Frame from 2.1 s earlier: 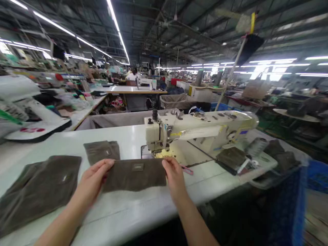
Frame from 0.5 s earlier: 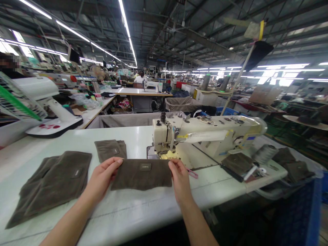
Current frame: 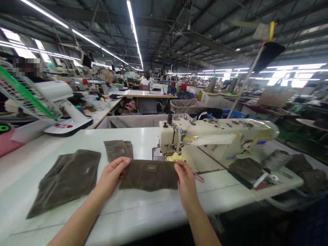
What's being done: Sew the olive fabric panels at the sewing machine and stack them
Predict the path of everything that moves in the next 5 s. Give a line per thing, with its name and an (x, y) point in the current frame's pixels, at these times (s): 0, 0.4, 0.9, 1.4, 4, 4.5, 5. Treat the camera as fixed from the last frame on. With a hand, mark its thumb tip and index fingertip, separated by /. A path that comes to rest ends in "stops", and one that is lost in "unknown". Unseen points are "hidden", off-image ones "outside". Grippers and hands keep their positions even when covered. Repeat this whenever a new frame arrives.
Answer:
olive fabric panel with label: (150, 175) (144, 184) (139, 179) (120, 160) (117, 161) (117, 163) (127, 160)
left hand: (133, 160)/(131, 166) (130, 160)/(131, 167) (133, 172)/(133, 159) (121, 143)/(118, 140) (118, 141)/(115, 146) (120, 155)/(115, 155) (122, 149)/(123, 146)
right hand: (175, 164)/(175, 164) (161, 175)/(162, 172) (154, 182)/(156, 179) (158, 183)/(160, 180) unknown

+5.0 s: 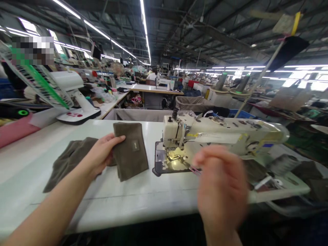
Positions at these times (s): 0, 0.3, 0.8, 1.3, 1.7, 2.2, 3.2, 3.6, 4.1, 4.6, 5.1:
olive fabric panel with label: (130, 150) (138, 163) (138, 170) (137, 169) (134, 168) (135, 170) (133, 172) (133, 171) (132, 172) (119, 148) (120, 151)
left hand: (126, 139)/(128, 137) (130, 153)/(131, 146) (124, 163)/(127, 151) (122, 165)/(124, 152) (116, 165)/(120, 152) (119, 172)/(122, 158) (115, 176)/(118, 159) (112, 174)/(118, 159) (126, 176)/(117, 160) (124, 137)/(124, 135) (119, 143)/(115, 142)
right hand: (182, 160)/(179, 150) (151, 162)/(151, 158) (154, 163)/(153, 163) (156, 161)/(153, 162) (155, 165)/(155, 155) (159, 161)/(159, 152) (157, 161)/(158, 153) (156, 161)/(158, 154) (154, 163)/(155, 157) (155, 168)/(156, 164) (152, 173)/(153, 168)

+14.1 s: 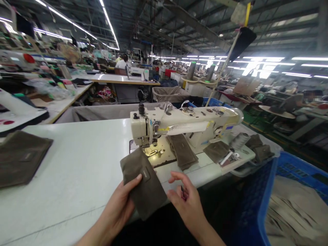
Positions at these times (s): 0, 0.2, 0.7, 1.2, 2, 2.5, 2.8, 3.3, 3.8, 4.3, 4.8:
olive fabric panel with label: (143, 183) (140, 184) (138, 181) (137, 179) (130, 200) (130, 199) (131, 200) (135, 200) (143, 180) (143, 173) (147, 173)
pink thread snips: (183, 193) (175, 190) (174, 188) (175, 181) (163, 190) (162, 191) (162, 190) (169, 188) (163, 193) (155, 199) (152, 202)
left hand: (146, 177)/(146, 169) (135, 171)/(136, 166) (131, 159)/(128, 159) (126, 159)/(125, 160) (150, 184)/(150, 188) (150, 185)/(150, 189) (151, 185)/(151, 191) (150, 184)/(150, 189) (131, 174)/(127, 177) (134, 176)/(139, 167) (137, 182)/(144, 171)
right hand: (166, 193)/(167, 181) (159, 190)/(162, 193) (159, 192)/(160, 185) (162, 184)/(163, 178) (156, 189)/(154, 193) (156, 191)/(154, 194) (154, 190)/(156, 198) (157, 186)/(163, 192) unknown

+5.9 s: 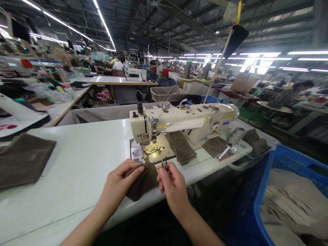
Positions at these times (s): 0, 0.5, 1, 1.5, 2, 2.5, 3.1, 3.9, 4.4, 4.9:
olive fabric panel with label: (143, 181) (135, 193) (130, 176) (136, 181) (137, 182) (138, 180) (137, 181) (138, 178) (140, 178) (138, 172)
pink thread snips: (165, 168) (168, 169) (165, 174) (160, 190) (159, 208) (157, 208) (157, 207) (156, 202) (157, 204) (158, 206)
left hand: (144, 168)/(145, 169) (136, 166)/(136, 168) (129, 150)/(129, 152) (140, 152)/(138, 154) (141, 153)/(140, 156) (141, 151)/(139, 155) (141, 151)/(139, 155) (142, 150)/(139, 154) (144, 170)/(147, 167) (143, 202)/(155, 191)
right hand: (160, 167)/(157, 172) (155, 178)/(153, 169) (154, 178)/(152, 181) (154, 194)/(151, 191) (157, 195)/(149, 196) (155, 197)/(154, 202) (155, 199)/(155, 202) (154, 199)/(154, 199) (157, 200)/(154, 197) (157, 203)/(152, 195)

